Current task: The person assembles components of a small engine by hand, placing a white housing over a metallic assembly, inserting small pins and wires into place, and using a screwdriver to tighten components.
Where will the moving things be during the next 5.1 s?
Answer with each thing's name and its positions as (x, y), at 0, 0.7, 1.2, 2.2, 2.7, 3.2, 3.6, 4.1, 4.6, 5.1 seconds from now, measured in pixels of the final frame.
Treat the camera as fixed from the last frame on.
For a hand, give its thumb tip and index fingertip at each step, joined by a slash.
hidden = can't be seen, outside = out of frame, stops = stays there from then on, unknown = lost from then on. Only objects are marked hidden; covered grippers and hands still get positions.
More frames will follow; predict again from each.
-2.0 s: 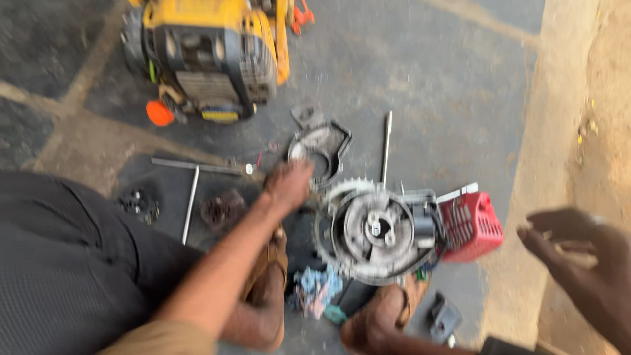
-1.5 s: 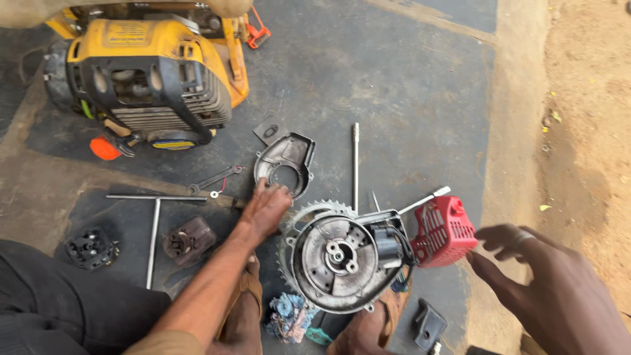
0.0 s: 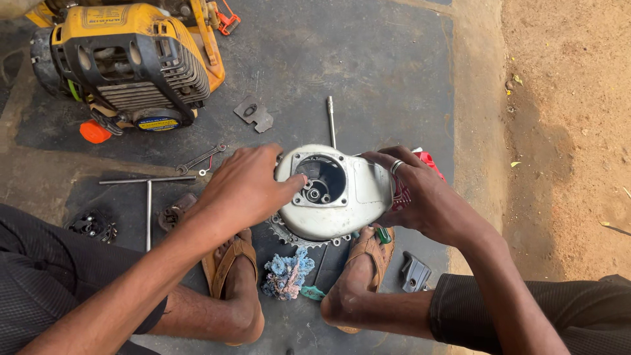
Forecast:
white metal engine housing: (333, 192) (332, 200) (333, 199) (343, 196) (351, 193) (344, 127) (253, 143) (258, 164) (257, 160) hidden
left hand: (302, 183)/(277, 173) (303, 184)/(279, 184) (302, 181)/(281, 189) (324, 250)/(341, 147) (314, 254)/(338, 148) (318, 199)/(306, 83) (249, 190)/(229, 122) (246, 208)/(244, 142) (235, 198)/(243, 138) (319, 174)/(334, 132)
right hand: (373, 229)/(362, 155) (375, 210)/(355, 153) (376, 206)/(358, 153) (380, 207)/(360, 145) (385, 205)/(375, 138) (425, 180)/(433, 135) (412, 184)/(412, 153) (392, 207)/(380, 186) (344, 315)/(328, 282) (323, 292)/(311, 266)

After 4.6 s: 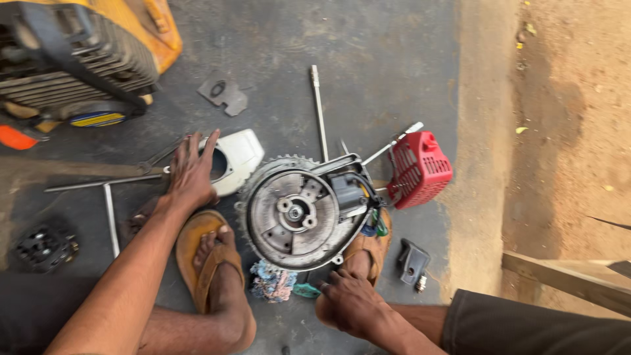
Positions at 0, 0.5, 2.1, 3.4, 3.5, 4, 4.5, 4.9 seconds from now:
white metal engine housing: (230, 161) hidden (216, 168) stops
teal-handled screwdriver: (307, 289) hidden (432, 241) (406, 188) (408, 186) (389, 204) (386, 205) (383, 203)
left hand: (211, 202)/(213, 134) (295, 192)/(310, 137) (327, 255)/(337, 171) (334, 236)/(337, 172) (335, 231)/(332, 168) (334, 235)/(332, 175) (331, 237)/(334, 175) (328, 236)/(334, 174)
right hand: (338, 320)/(319, 285) (315, 295)/(301, 267) (397, 257)/(398, 243) (401, 177)/(401, 167) (404, 172)/(415, 174) (397, 149)/(416, 180) (388, 161)/(408, 173) (386, 168)/(404, 176)

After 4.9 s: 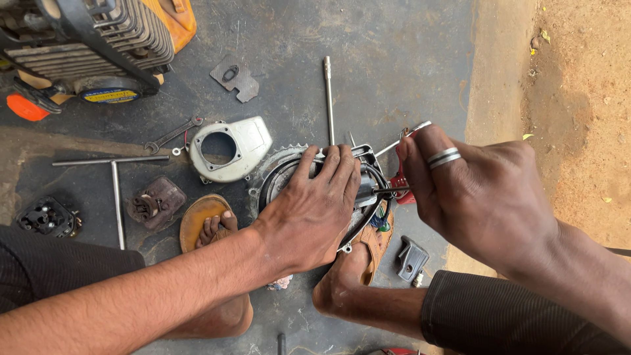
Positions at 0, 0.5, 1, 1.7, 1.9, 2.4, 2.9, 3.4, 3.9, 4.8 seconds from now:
teal-handled screwdriver: (400, 189) (394, 188) (391, 179) hidden hidden hidden hidden hidden hidden (397, 162)
metal engine assembly with flywheel: (319, 196) (319, 196) (318, 189) (311, 196) (307, 197) (306, 195) (303, 196) (300, 194) (303, 191) (309, 192)
left hand: (339, 222)/(349, 160) (341, 222)/(348, 159) (348, 213)/(344, 150) (359, 228)/(339, 147) (360, 238)/(339, 151) (357, 234)/(336, 160) (364, 233)/(345, 168) (357, 234)/(339, 176) (374, 234)/(358, 178) (362, 254)/(347, 143)
right hand: (406, 154)/(423, 164) (396, 159)/(419, 163) (393, 138)/(419, 153) (372, 145)/(403, 154) (371, 151)/(400, 152) (378, 204)/(382, 142) (370, 185)/(376, 144) (383, 184)/(374, 137) (388, 190)/(392, 153) (387, 150)/(405, 164)

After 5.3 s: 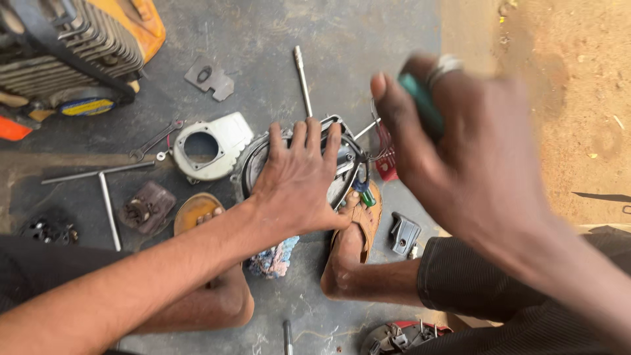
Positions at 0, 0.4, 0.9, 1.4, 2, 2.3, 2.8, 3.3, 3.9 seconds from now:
teal-handled screwdriver: (414, 106) (393, 134) (368, 139) hidden hidden hidden hidden hidden (331, 153)
metal engine assembly with flywheel: (300, 173) (301, 171) (299, 170) (298, 174) (292, 172) (294, 162) (298, 180) (307, 168) (287, 160)
left hand: (347, 224)/(325, 128) (347, 223)/(327, 124) (347, 229)/(327, 124) (330, 217)/(320, 152) (353, 215)/(334, 156) (352, 219)/(331, 129) (319, 197)/(322, 138) (325, 192)/(318, 129) (351, 213)/(328, 133)
right hand: (375, 88)/(392, 127) (368, 108)/(384, 139) (364, 125)/(370, 136) (327, 136)/(352, 138) (321, 156)/(329, 135) (343, 176)/(339, 153) (376, 201)/(380, 175) (388, 199)/(376, 193) (366, 183)/(334, 127)

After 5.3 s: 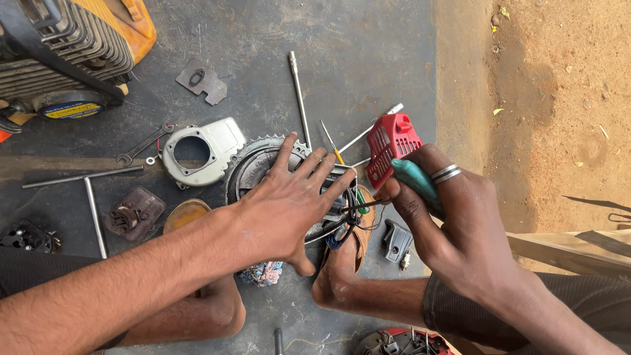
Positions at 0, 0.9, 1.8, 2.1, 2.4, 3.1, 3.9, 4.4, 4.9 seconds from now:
teal-handled screwdriver: (406, 185) (405, 184) (361, 214) hidden hidden hidden hidden hidden hidden
metal engine assembly with flywheel: (291, 192) (286, 193) (279, 201) (286, 186) (308, 164) (314, 161) (331, 162) (336, 126) (339, 154)
left hand: (288, 269)/(349, 170) (314, 251)/(347, 165) (329, 232)/(317, 194) (326, 218)/(335, 184) (332, 240)/(338, 183) (339, 230)/(326, 177) (322, 193)/(329, 164) (330, 219)/(331, 148) (343, 216)/(331, 144)
right hand: (393, 186)/(395, 177) (396, 181)/(399, 174) (352, 189)/(382, 212) (352, 200)/(369, 201) (376, 214)/(372, 190) (370, 202)/(356, 170) (357, 193)/(346, 160) (351, 203)/(342, 165) (338, 189)/(331, 149)

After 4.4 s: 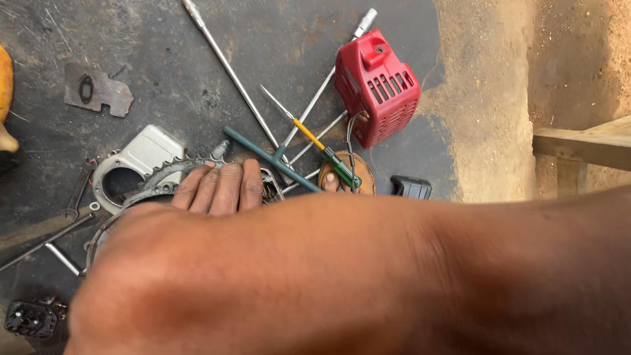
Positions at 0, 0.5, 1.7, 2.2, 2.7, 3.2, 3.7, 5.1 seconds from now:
teal-handled screwdriver: hidden hidden (275, 284) (284, 263) (222, 308) (220, 305) hidden (319, 335)
metal engine assembly with flywheel: (182, 202) (188, 249) (106, 350) outside stops
left hand: (272, 257)/(244, 180) (282, 255)/(242, 174) (270, 287)/(233, 179) (280, 285)/(239, 180) (272, 294)/(239, 180) (252, 293)/(253, 195) (272, 241)/(272, 185) (260, 283)/(261, 189)
right hand: (231, 298)/(203, 256) (216, 278)/(191, 230) (226, 278)/(253, 256) (251, 257)/(275, 247) (206, 339)/(209, 281) (192, 305)/(236, 296) (202, 308)/(210, 303) (307, 347)/(287, 313)

